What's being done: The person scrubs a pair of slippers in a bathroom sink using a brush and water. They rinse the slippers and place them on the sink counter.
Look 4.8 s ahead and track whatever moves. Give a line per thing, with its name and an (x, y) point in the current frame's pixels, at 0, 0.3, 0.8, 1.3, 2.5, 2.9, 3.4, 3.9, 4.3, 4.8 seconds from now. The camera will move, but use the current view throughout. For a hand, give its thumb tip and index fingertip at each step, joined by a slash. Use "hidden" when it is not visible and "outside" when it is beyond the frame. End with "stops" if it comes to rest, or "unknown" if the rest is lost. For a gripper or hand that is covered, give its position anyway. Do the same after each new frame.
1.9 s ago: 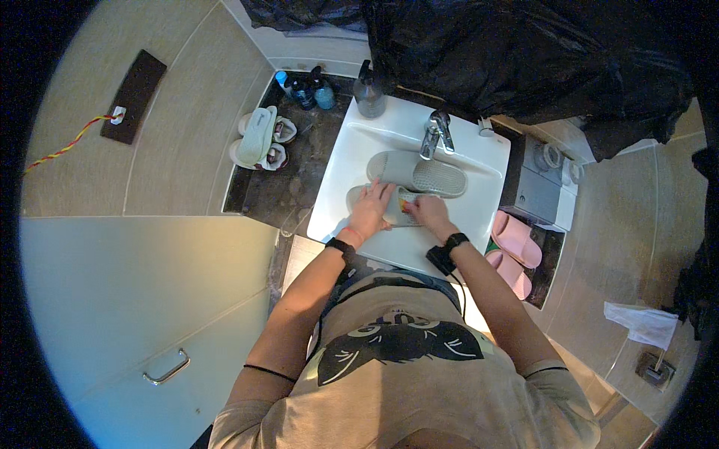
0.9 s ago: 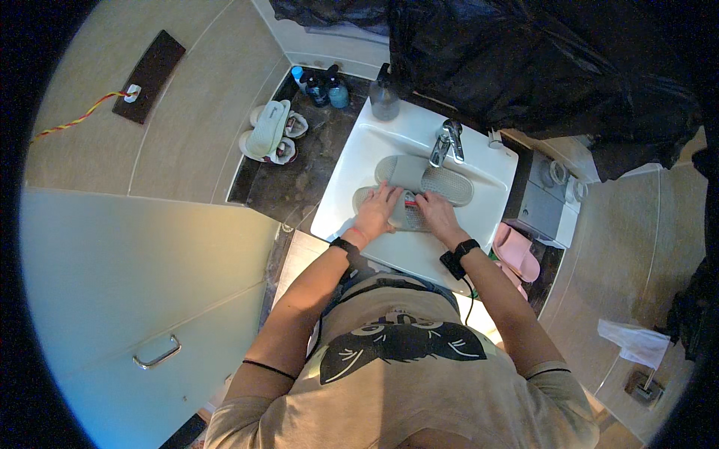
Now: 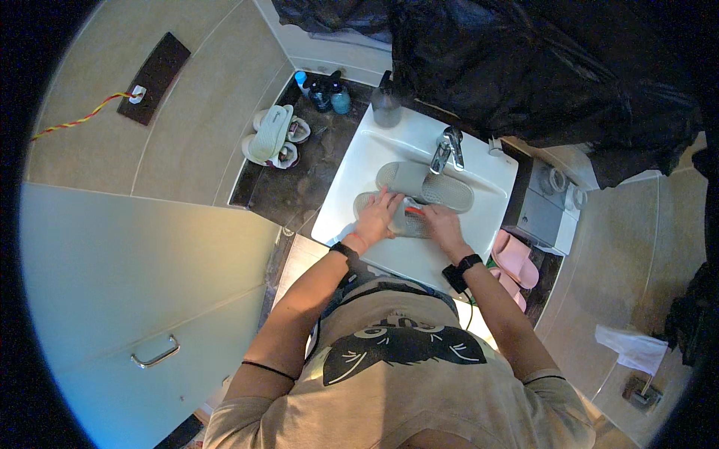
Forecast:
yellow scrub brush with orange handle: (411, 209) (412, 208) (411, 215) (421, 224) (429, 231) (415, 230) (419, 231) (416, 224) (388, 212) (391, 211)
left hand: (391, 235)/(401, 195) (392, 235)/(402, 194) (392, 235)/(402, 195) (391, 234)/(401, 194) (392, 234)/(401, 194) (394, 239)/(403, 197) (396, 239)/(406, 198) (376, 235)/(378, 192) (371, 229)/(373, 179) (370, 229)/(369, 178)
right hand: (429, 219)/(426, 210) (432, 216)/(428, 210) (423, 216)/(425, 220) (434, 219)/(435, 224) (440, 234)/(445, 232) (424, 236)/(428, 231) (426, 233)/(428, 232) (424, 231)/(422, 222) (410, 220)/(409, 215) (413, 222)/(414, 221)

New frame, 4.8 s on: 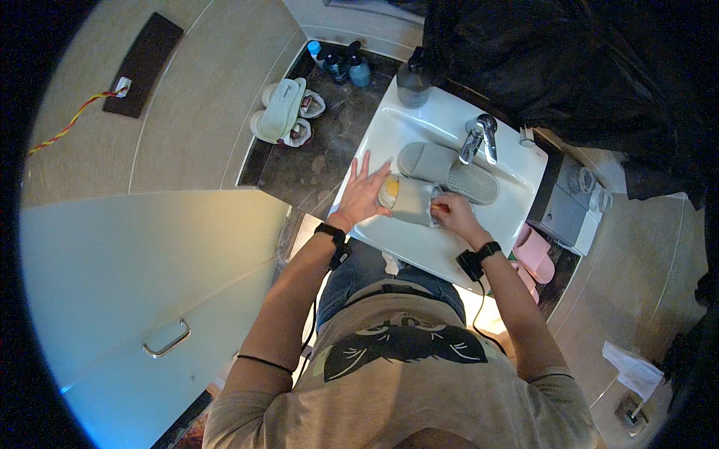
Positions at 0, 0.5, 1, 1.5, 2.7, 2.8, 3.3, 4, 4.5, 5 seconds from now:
yellow scrub brush with orange handle: (412, 196) (436, 206) (411, 189) (413, 198) (418, 196) (438, 202) (416, 187) (438, 207) (419, 192) (431, 207)

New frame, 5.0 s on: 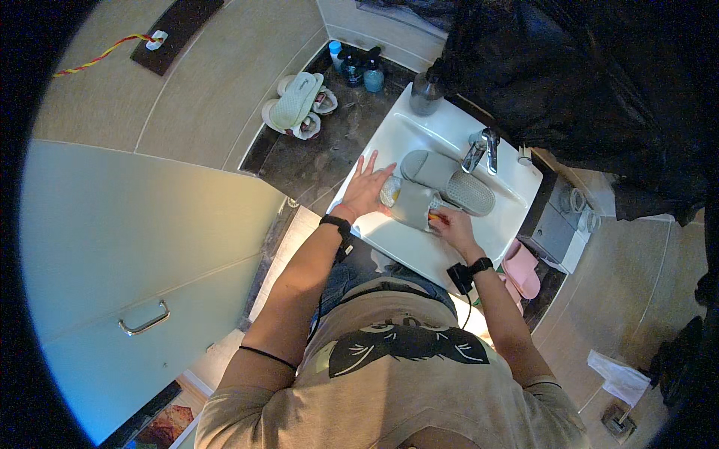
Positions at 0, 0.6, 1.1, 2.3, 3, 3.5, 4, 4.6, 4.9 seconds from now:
yellow scrub brush with orange handle: (427, 213) (446, 222) (464, 228) (456, 246) (434, 227) (429, 217) (414, 207) (432, 217) (427, 214)
right hand: (435, 223)/(437, 214) (447, 239)/(448, 217) (462, 236)/(463, 225) (465, 256)/(464, 242) (439, 236)/(436, 223) (432, 218)/(429, 211) (428, 218)/(425, 214) (436, 219)/(432, 216) (430, 217)/(427, 213)

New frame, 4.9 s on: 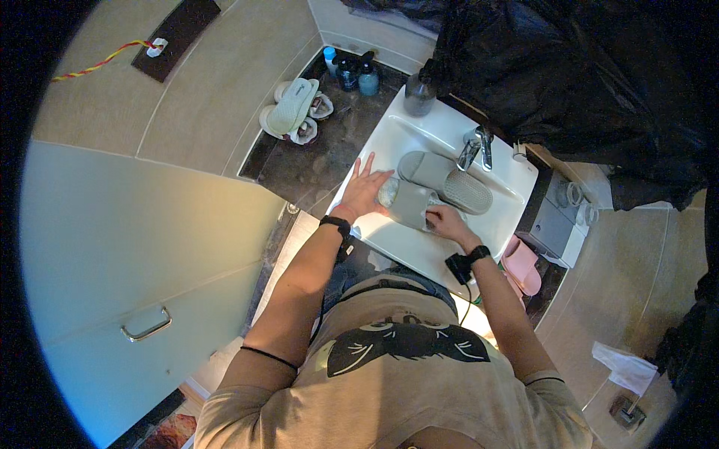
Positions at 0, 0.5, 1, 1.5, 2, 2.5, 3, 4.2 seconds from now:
yellow scrub brush with orange handle: (426, 214) (442, 217) (447, 208) (461, 216) (452, 223) (455, 223) (440, 225) (433, 222)
right hand: (429, 217)/(426, 213) (446, 218)/(441, 214) (449, 213)/(445, 207) (463, 220)/(458, 212) (459, 228)/(455, 221) (460, 227)/(455, 220) (448, 221)/(438, 224) (439, 218)/(441, 229)

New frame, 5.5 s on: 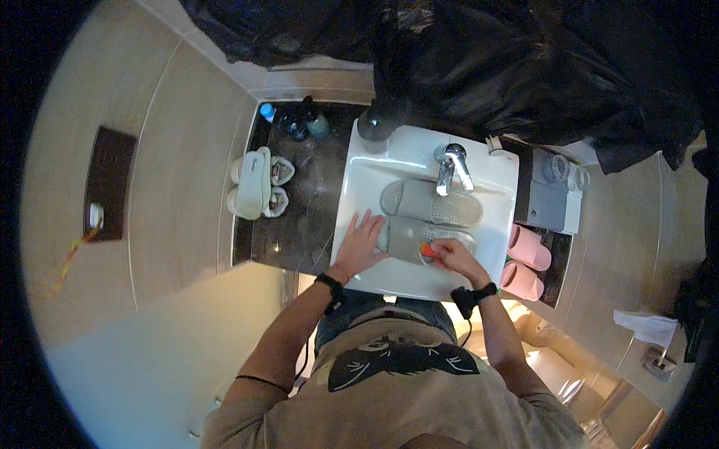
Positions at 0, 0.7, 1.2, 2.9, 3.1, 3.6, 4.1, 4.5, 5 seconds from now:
yellow scrub brush with orange handle: (428, 250) (418, 241) (412, 236) (447, 252) (466, 251) (468, 252) (459, 258) (446, 261) (459, 238)
right hand: (434, 246)/(435, 257) (421, 237)/(425, 247) (418, 233)/(419, 244) (455, 259)/(452, 246) (470, 263)/(464, 245) (474, 261)/(468, 249) (471, 262)/(465, 251) (458, 264)/(450, 253) (462, 246)/(455, 235)

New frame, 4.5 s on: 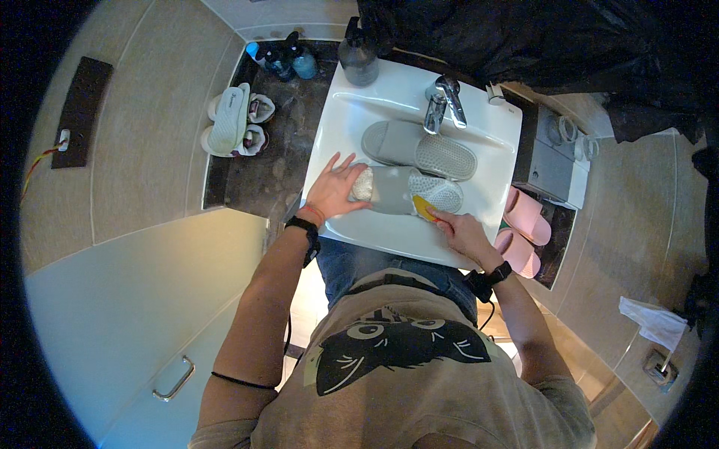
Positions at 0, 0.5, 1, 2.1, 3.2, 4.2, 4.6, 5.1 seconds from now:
yellow scrub brush with orange handle: (433, 217) (449, 192) (423, 208) (418, 183) (423, 193) (461, 200) (465, 202) (447, 212)
right hand: (446, 221)/(439, 208) (452, 201)/(445, 188) (428, 207)/(420, 197) (422, 187)/(416, 183) (422, 194)/(417, 187) (465, 209)/(461, 200) (470, 210)/(465, 200) (455, 218)/(450, 208)

